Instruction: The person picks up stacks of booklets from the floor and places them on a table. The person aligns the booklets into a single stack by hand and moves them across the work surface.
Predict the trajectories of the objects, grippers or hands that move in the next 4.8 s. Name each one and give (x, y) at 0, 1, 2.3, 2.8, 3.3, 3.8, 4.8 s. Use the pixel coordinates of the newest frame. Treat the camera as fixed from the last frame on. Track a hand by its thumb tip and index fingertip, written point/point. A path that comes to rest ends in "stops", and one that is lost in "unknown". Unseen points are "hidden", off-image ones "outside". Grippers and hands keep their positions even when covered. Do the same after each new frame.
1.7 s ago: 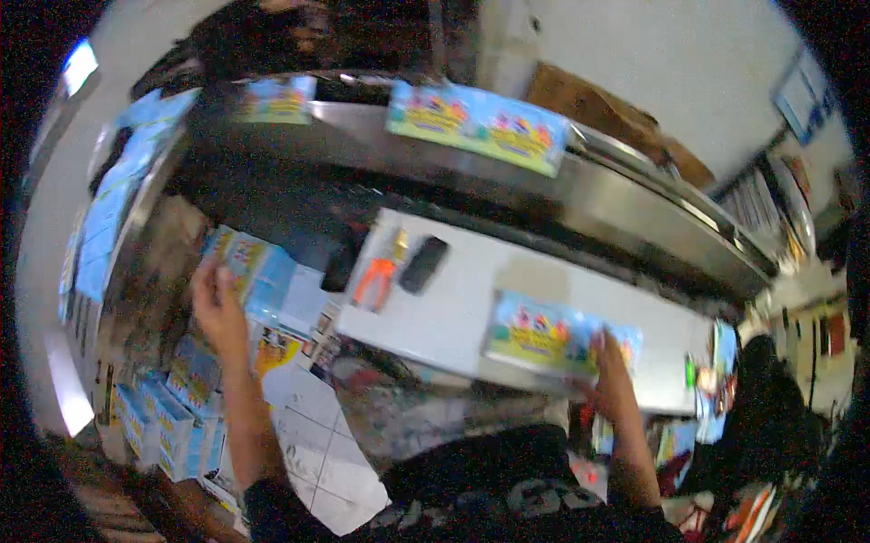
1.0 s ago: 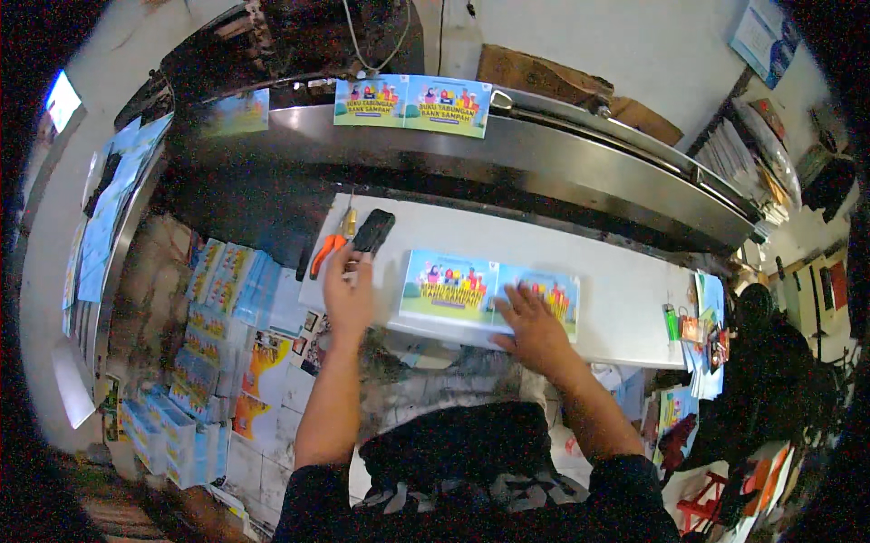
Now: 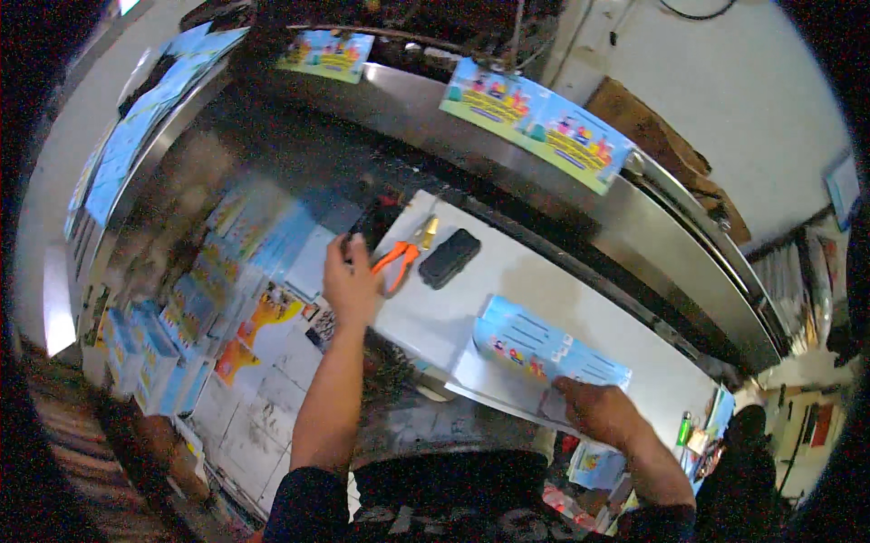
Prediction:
blue and yellow booklet: (537, 376) (409, 74) (409, 74) (409, 74) hidden hidden hidden
blue and yellow booklet: hidden (542, 363) (681, 79) (419, 75) stops
blue and yellow booklet: hidden hidden (548, 358) (548, 358) (549, 369) (534, 383) (417, 75)
right hand: (565, 410)/(563, 384) (545, 421)/(551, 374) (701, 154)/(693, 119) (555, 385)/(560, 350) (546, 422)/(554, 378) (538, 428)/(548, 391) (581, 280)/(583, 249)

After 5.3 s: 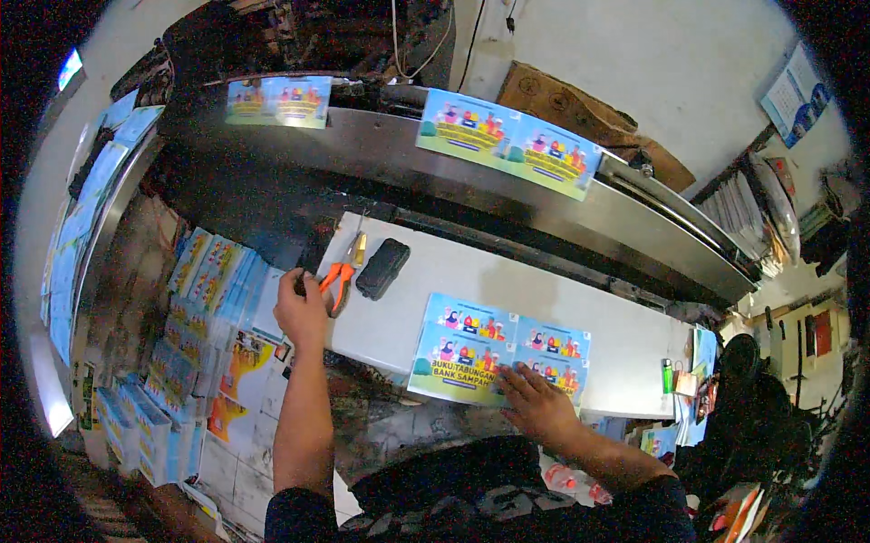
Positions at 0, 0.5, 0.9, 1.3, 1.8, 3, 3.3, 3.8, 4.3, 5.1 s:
blue and yellow booklet: (495, 371) (528, 221) (515, 123) (538, 152) (538, 152) (538, 152) hidden hidden hidden hidden
blue and yellow booklet: (510, 330) (510, 330) (510, 330) (492, 347) (479, 373) (317, 104) stops
left hand: (306, 277)/(298, 273) (306, 279)/(298, 274) (307, 278)/(300, 275) (310, 276)/(302, 274) (316, 280)/(307, 276) (311, 277)/(304, 273) (311, 276)/(303, 273) (310, 275)/(302, 272) (315, 261)/(301, 257) (191, 405)/(206, 401)
right hand: (505, 413)/(502, 380) (619, 219)/(608, 201) (551, 154)/(528, 124) (520, 384)/(516, 342) (530, 410)/(529, 365) (504, 227)/(504, 208) (488, 262)/(495, 248) (485, 257)/(496, 243) (432, 282)/(439, 252) (485, 303)/(506, 277)

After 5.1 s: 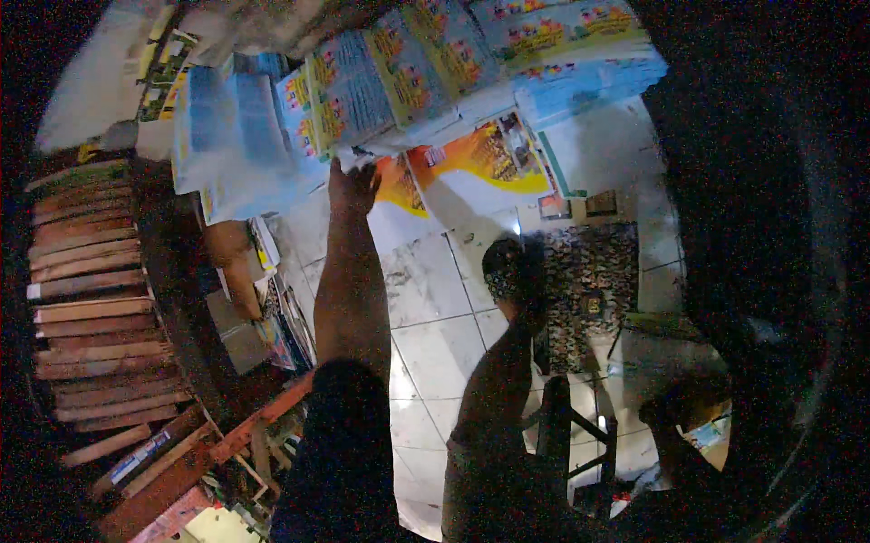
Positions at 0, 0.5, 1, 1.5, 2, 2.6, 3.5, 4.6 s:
thick stack of blue booklets: (345, 92) (335, 89) (340, 83) (340, 80) (274, 128) outside outside outside
left hand: (333, 157)/(363, 160) (326, 120)/(347, 110) (371, 115)/(352, 100) (366, 115)/(358, 97) (281, 194)/(278, 193) outside unknown
right hand: (713, 532)/(731, 535) (726, 505)/(741, 508) (723, 494)/(735, 499) (722, 495)/(732, 500) (711, 518)/(717, 522) outside unknown

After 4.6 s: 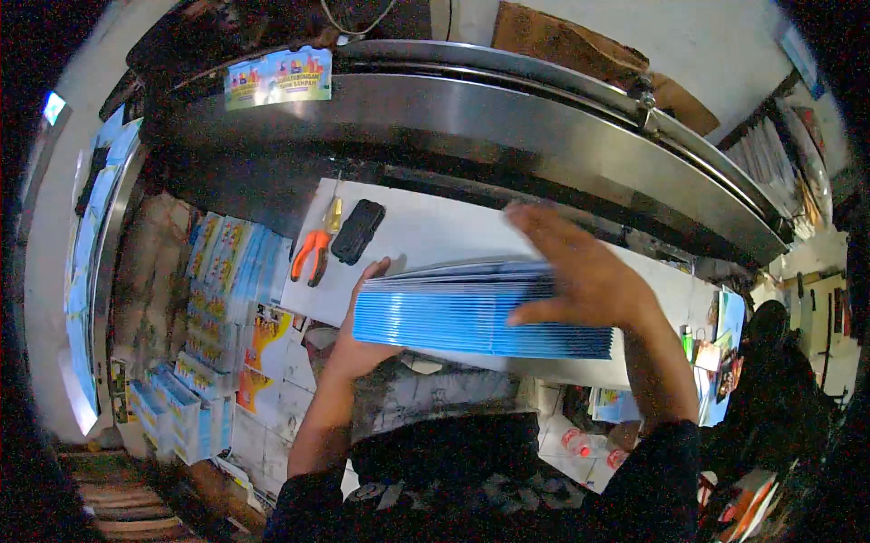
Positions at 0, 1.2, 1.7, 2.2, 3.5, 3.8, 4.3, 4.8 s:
thick stack of blue booklets: (483, 315) (497, 310) (529, 277) (475, 283) (473, 278) (472, 274) (475, 284) (483, 277)
left hand: (419, 340)/(379, 261) (422, 345)/(404, 310) (406, 327)/(408, 319) (415, 327)/(386, 292) (377, 306)/(358, 249) (382, 311)/(358, 251) (407, 312)/(355, 252) (407, 319)/(358, 245)
right hand: (513, 309)/(526, 204) (514, 269)/(512, 236) (623, 264)/(610, 244) (573, 285)/(584, 271) (569, 295)/(597, 247) (560, 299)/(557, 275) (606, 347)/(595, 264) (571, 317)/(595, 272)

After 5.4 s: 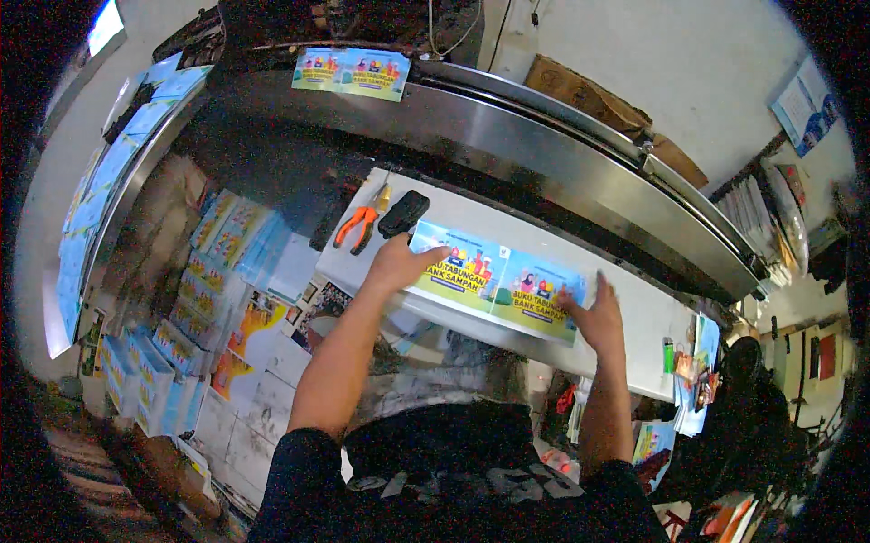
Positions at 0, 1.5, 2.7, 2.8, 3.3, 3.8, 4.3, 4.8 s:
blue and yellow booklet: hidden (487, 291) (513, 113) (513, 113) (513, 113) (513, 113) (513, 113) hidden
blue and yellow booklet: hidden hidden (474, 278) (474, 278) (468, 291) (528, 49) (348, 75) (348, 75)
blue and yellow booklet: hidden hidden hidden hidden hidden (485, 282) (478, 279) (470, 249)
left hand: (446, 252)/(426, 245) (401, 311)/(392, 291) (360, 240)/(341, 226) (362, 239)/(344, 225) (367, 235)/(349, 222) stops
right hand: (570, 296)/(600, 276) (510, 347)/(500, 309) (518, 273)/(511, 237) (515, 305)/(508, 265) (535, 303)/(530, 282) (578, 99)/(567, 73) (506, 336)/(505, 292) (567, 239)/(559, 227)

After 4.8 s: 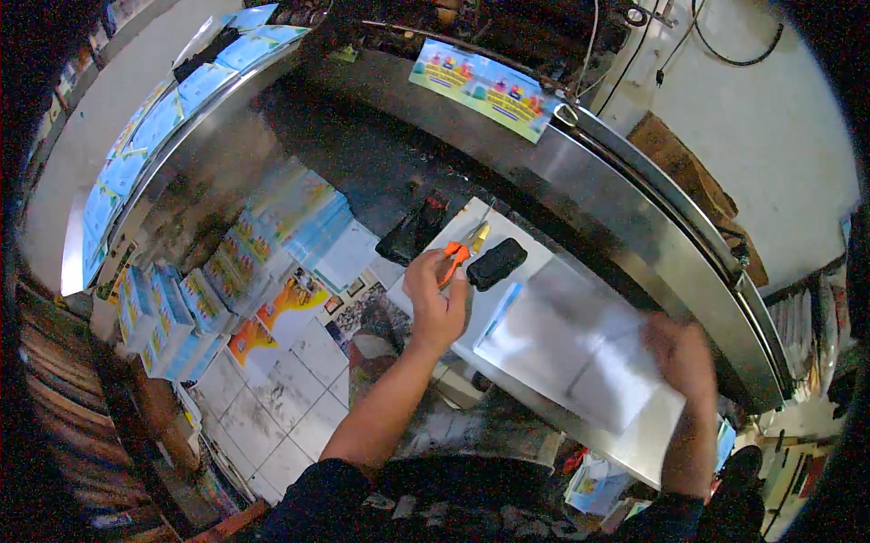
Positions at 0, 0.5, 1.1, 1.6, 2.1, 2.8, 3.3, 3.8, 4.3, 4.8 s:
blue and yellow booklet: (578, 346) (663, 182) (477, 85) (477, 85) (477, 85) hidden hidden hidden hidden hidden
blue and yellow booklet: hidden (568, 362) (562, 370) (650, 251) (483, 82) (483, 82) (483, 82) (483, 82) hidden hidden
blue and yellow booklet: hidden hidden hidden (561, 359) (561, 359) (568, 360) (661, 194) (484, 82) stops
blue and yellow booklet: hidden hidden hidden hidden hidden hidden (568, 362) (561, 363) (560, 383) (671, 193)
right hand: (655, 341)/(651, 326) (676, 220)/(669, 198) (564, 412)/(577, 374) (723, 262)/(720, 241) (613, 328)/(617, 296) (636, 346)/(635, 336) (661, 251)/(660, 225) (554, 417)/(566, 380) (593, 396)/(588, 376) (676, 240)/(674, 218)

